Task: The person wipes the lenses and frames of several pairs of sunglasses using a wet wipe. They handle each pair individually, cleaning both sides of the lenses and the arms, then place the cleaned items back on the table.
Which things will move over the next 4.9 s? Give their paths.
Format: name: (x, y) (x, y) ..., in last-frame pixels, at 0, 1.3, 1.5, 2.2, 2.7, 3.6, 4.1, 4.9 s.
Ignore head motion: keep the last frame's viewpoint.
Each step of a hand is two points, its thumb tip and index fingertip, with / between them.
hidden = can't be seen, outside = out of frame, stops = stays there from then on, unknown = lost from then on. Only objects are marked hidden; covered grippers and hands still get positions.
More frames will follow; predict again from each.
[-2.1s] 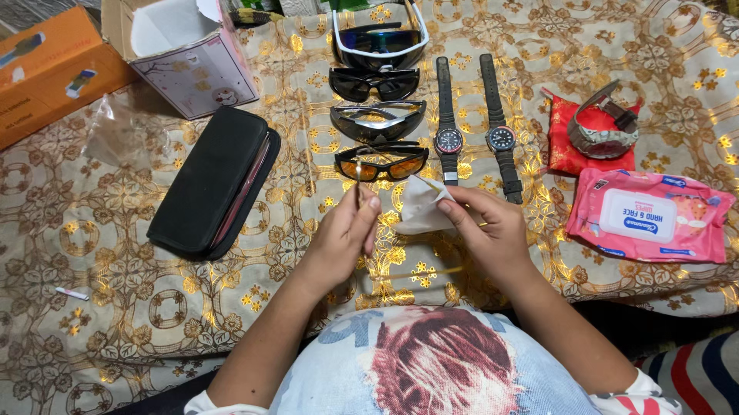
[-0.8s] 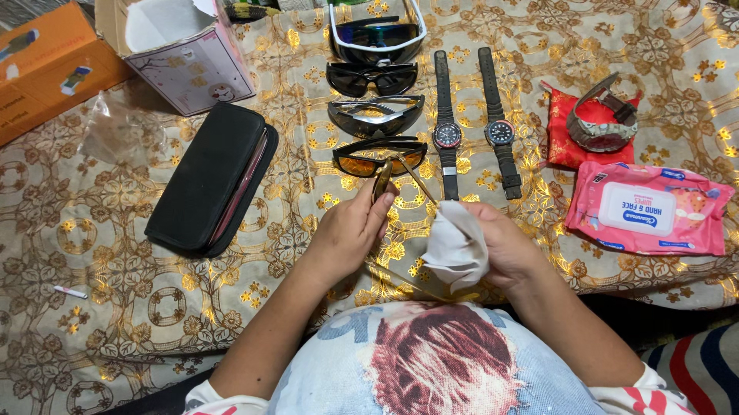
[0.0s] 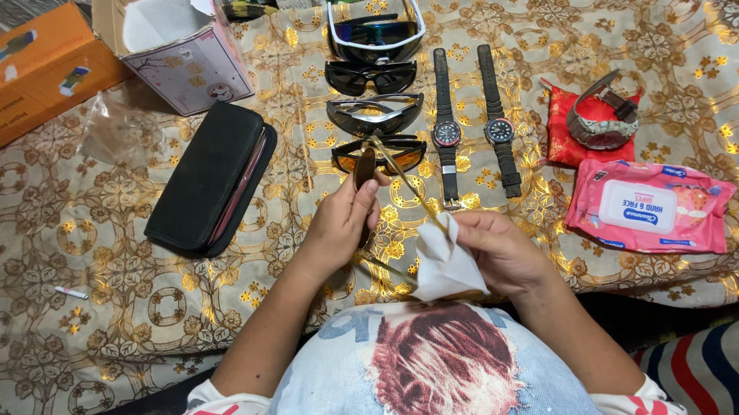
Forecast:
gold-framed aviator sunglasses: (366, 201) (406, 239) (411, 249) (440, 179) (419, 172) (412, 159) (430, 158) (427, 158)
white wet wipe: (446, 261) (427, 197) (426, 216) (465, 172) (458, 184) (498, 210) (401, 202) (413, 188)
left hand: (371, 182)/(385, 185) (414, 223)/(421, 248) (424, 234)/(423, 260) (398, 236)/(397, 193) (360, 187)/(367, 175) (360, 181)/(364, 174) (381, 199)/(380, 189) (388, 208)/(385, 197)
right hand: (459, 226)/(434, 231) (430, 209)/(428, 160) (434, 200)/(430, 174) (488, 150)/(478, 139) (481, 169)/(491, 155) (498, 189)/(503, 178) (407, 238)/(391, 189) (422, 216)/(404, 171)

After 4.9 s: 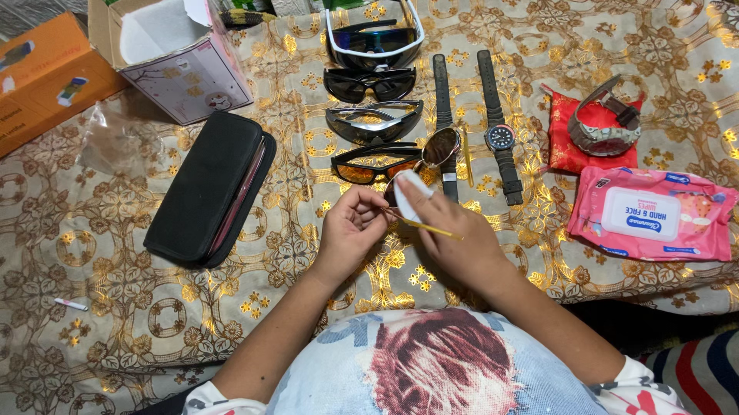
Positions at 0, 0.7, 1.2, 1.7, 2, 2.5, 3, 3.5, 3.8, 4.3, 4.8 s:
gold-framed aviator sunglasses: (424, 166) (423, 172) (417, 190) (410, 183) (409, 183) (408, 187) (404, 189) (421, 242) (438, 223) (430, 215) (395, 244)
white wet wipe: (410, 196) (414, 197) (437, 184) (451, 177) (436, 188) (476, 191) (476, 191) (430, 225) (477, 206) (468, 199) (458, 228)
left hand: (386, 216)/(383, 205) (388, 215)/(377, 208) (378, 210)/(371, 205) (370, 202)/(359, 201) (373, 204)/(362, 203) (368, 198)/(358, 197) (363, 205)/(359, 200) (422, 264)/(425, 233) (405, 241)/(392, 199) (388, 242)/(389, 225) (363, 260)/(359, 218)
right hand: (419, 223)/(401, 179) (425, 226)/(404, 183) (441, 213)/(430, 165) (455, 207)/(444, 156) (438, 216)/(423, 169) (488, 205)/(468, 171) (478, 216)/(471, 171) (422, 256)/(421, 214) (460, 220)/(453, 204) (464, 214)/(449, 201) (454, 233)/(448, 236)

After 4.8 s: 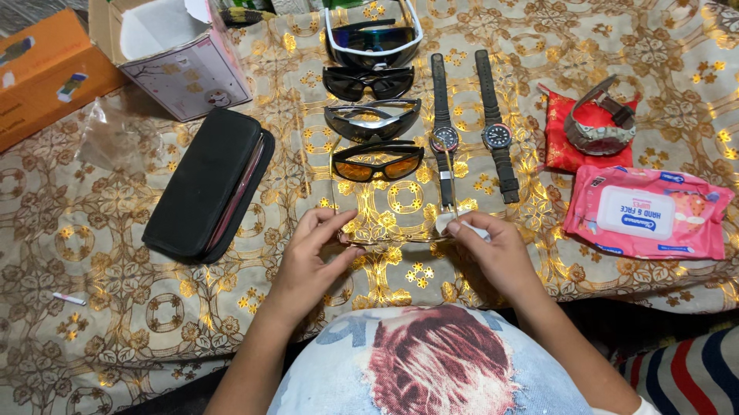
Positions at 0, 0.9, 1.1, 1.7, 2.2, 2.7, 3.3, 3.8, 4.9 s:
black sunglasses with orange lenses: (378, 165) (378, 165) (378, 165) (376, 165) (389, 169) (402, 186) (402, 191) (399, 204) (400, 160)
white wet wipe: (457, 225) (451, 223) (454, 215) (484, 187) (490, 180) (470, 166) (471, 172) (471, 170) (522, 153)
left hand: (363, 255)/(359, 214) (363, 248)/(343, 208) (359, 243)/(346, 198) (348, 180)/(343, 140) (358, 182)/(361, 171) (367, 201)/(378, 186) (365, 185)/(365, 156) (348, 174)/(351, 150) (327, 158)/(351, 173)
right hand: (453, 229)/(447, 232) (439, 219)/(448, 224) (438, 209)/(452, 217) (474, 194)/(475, 189) (477, 191)/(474, 182) (445, 188)/(456, 160) (446, 184)/(460, 172) (449, 176)/(463, 172) (504, 159)/(541, 129)

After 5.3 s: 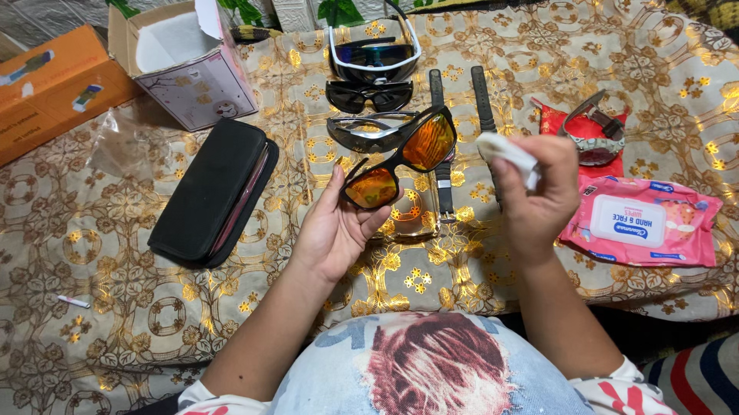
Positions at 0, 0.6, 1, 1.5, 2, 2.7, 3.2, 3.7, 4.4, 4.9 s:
black sunglasses with orange lenses: (400, 163) (407, 166) (408, 173) (407, 169) (390, 162) (406, 154) (416, 152) (405, 152) (412, 155) (404, 154)
white wet wipe: (508, 156) (415, 169) (458, 135) (427, 158) (445, 158) (398, 179) (394, 190) (401, 193) (374, 196) (401, 204)
left hand: (332, 170)/(373, 169) (342, 173)/(380, 174) (344, 178)/(381, 181) (343, 176)/(380, 177) (334, 174)/(367, 175) (350, 175)/(385, 171) (351, 170)/(382, 172) (340, 168)/(377, 166) stops
right hand: (494, 156)/(512, 149) (429, 195)/(417, 165) (467, 158)/(459, 127) (437, 181)/(425, 151) (452, 183)/(444, 152) (408, 208)/(397, 172) (395, 220)/(376, 188) (405, 227)/(389, 186) (386, 230)/(363, 189) (411, 233)/(389, 192)

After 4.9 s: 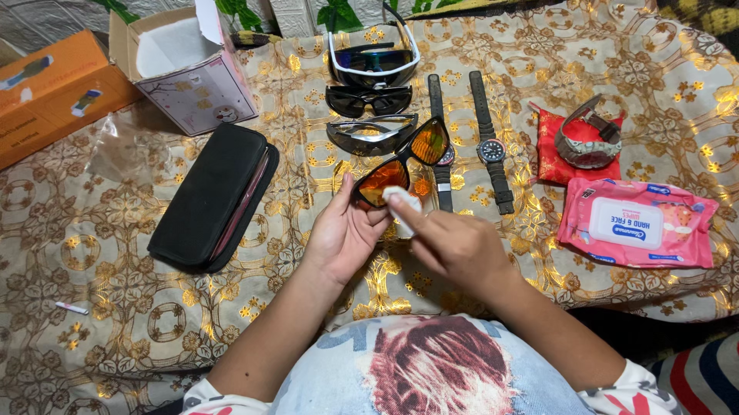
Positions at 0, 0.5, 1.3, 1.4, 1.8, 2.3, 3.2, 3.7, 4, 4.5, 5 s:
black sunglasses with orange lenses: (405, 158) (410, 165) (414, 168) (410, 167) (402, 156) (416, 162) (411, 172) (416, 187) (408, 165) (422, 176) (424, 178)
white wet wipe: (403, 207) (395, 183) (445, 152) (452, 153) (414, 199) (407, 188) (450, 154) (509, 169) (442, 194) (404, 189) (395, 211)
left hand: (344, 175)/(381, 175) (348, 176)/(384, 178) (347, 178)/(390, 179) (344, 176)/(387, 180) (337, 173)/(377, 169) (349, 177)/(387, 180) (344, 178)/(386, 179) (362, 190)/(363, 187) (383, 213)/(383, 203) (387, 239)/(405, 226) (395, 231)/(398, 215)
right hand: (413, 236)/(392, 196) (409, 217)/(390, 174) (451, 174)/(445, 131) (457, 171)/(452, 128) (426, 229)/(412, 192) (422, 218)/(402, 175) (459, 182)/(446, 137) (514, 170)/(515, 136) (457, 210)/(441, 177) (413, 223)/(396, 180) (406, 235)/(387, 205)

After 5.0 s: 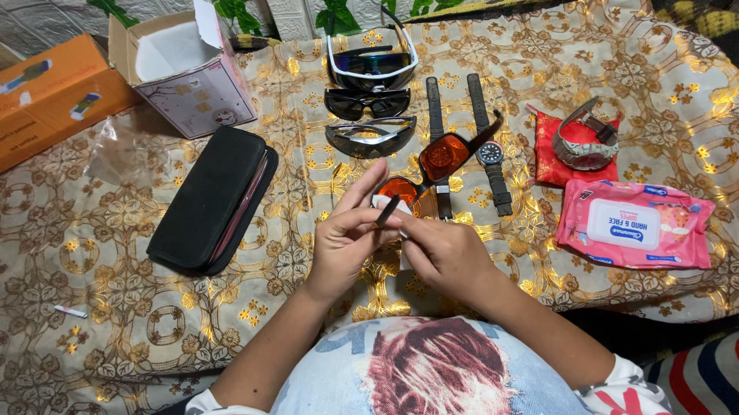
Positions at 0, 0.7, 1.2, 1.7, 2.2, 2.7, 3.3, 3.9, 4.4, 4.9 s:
black sunglasses with orange lenses: (423, 181) (413, 176) (426, 185) (421, 194) (401, 205) (418, 218) (411, 183) (409, 189) (381, 170) (394, 169)
white wet wipe: (394, 214) (466, 186) (442, 177) (444, 184) (511, 180) (466, 187) (422, 194) (403, 188) (439, 178) (405, 192)
left hand: (394, 235)/(397, 218) (383, 217)/(382, 209) (391, 229)/(398, 222) (384, 225)/(388, 216) (346, 192)/(353, 171) (386, 232)/(386, 188) (389, 214)/(379, 168) (397, 225)/(387, 179) (357, 196)/(351, 161) (370, 205)/(367, 168)
right hand: (405, 238)/(386, 208) (477, 203)/(464, 167) (443, 207)/(433, 162) (448, 210)/(436, 165) (501, 197)/(518, 154) (466, 178)/(457, 174) (437, 220)/(443, 189) (413, 216)/(401, 170) (451, 210)/(441, 164) (425, 223)/(408, 184)

